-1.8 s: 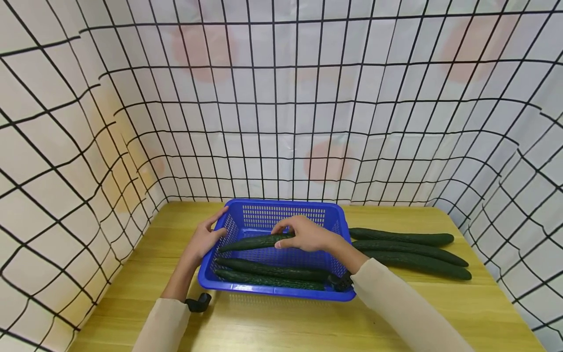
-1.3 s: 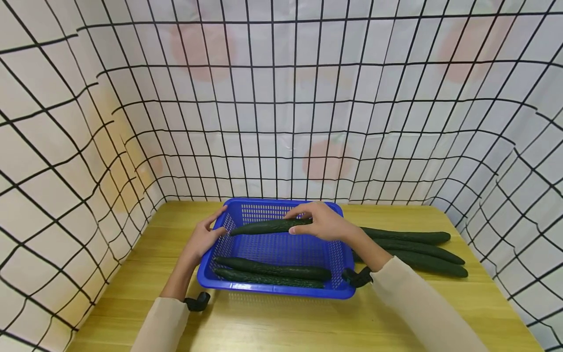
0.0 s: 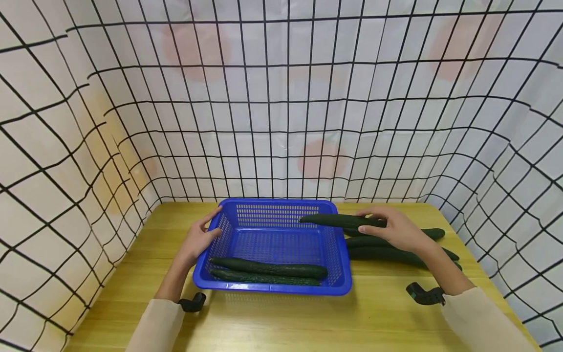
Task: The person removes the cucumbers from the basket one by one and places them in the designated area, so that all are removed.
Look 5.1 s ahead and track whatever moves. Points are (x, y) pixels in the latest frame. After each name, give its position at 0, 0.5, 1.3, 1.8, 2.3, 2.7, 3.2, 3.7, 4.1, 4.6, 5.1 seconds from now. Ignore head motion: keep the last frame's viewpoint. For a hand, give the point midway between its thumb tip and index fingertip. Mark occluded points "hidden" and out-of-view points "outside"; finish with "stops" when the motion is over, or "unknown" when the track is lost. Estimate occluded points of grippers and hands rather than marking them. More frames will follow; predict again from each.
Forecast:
dark green cucumber: (355, 222) (390, 231) (403, 259) (401, 267) (402, 267) (406, 270) stops
right hand: (361, 221) (394, 232) (401, 260) (397, 266) (396, 262) (383, 238) (351, 227) (312, 232) (287, 241) (272, 256) (273, 269)

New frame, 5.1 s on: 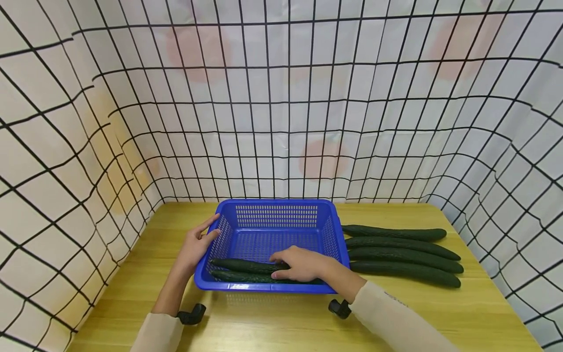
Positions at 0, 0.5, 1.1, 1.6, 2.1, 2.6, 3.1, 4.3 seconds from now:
dark green cucumber: (267, 268) (268, 264) (270, 256) (272, 242) (282, 233) (318, 231) (356, 229) (408, 266)
right hand: (274, 268) (275, 265) (272, 256) (277, 243) (290, 233) (323, 230) (360, 228) (410, 262)

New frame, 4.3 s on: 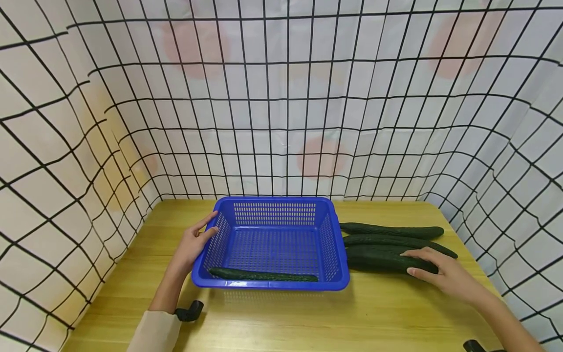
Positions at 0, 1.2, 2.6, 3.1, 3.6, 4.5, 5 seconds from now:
dark green cucumber: (406, 264) (409, 280) (408, 285) stops
right hand: (407, 260) (397, 277) (333, 237) (297, 240) (275, 248) (275, 276) (277, 275)

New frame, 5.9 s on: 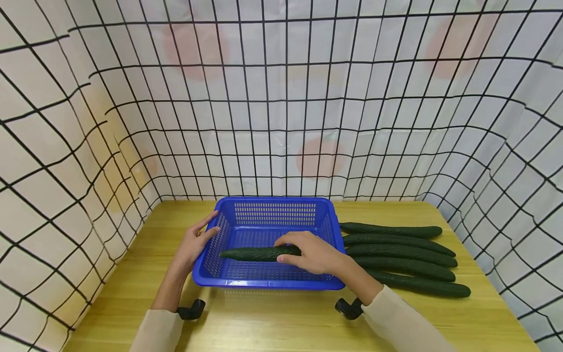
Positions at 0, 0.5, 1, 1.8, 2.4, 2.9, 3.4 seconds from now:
bumpy dark green cucumber: (276, 253) (303, 239) (339, 241) (399, 255) (408, 286) (405, 291) (405, 293)
right hand: (279, 252) (307, 239) (340, 240) (397, 253) (406, 284) (398, 289) (397, 293)

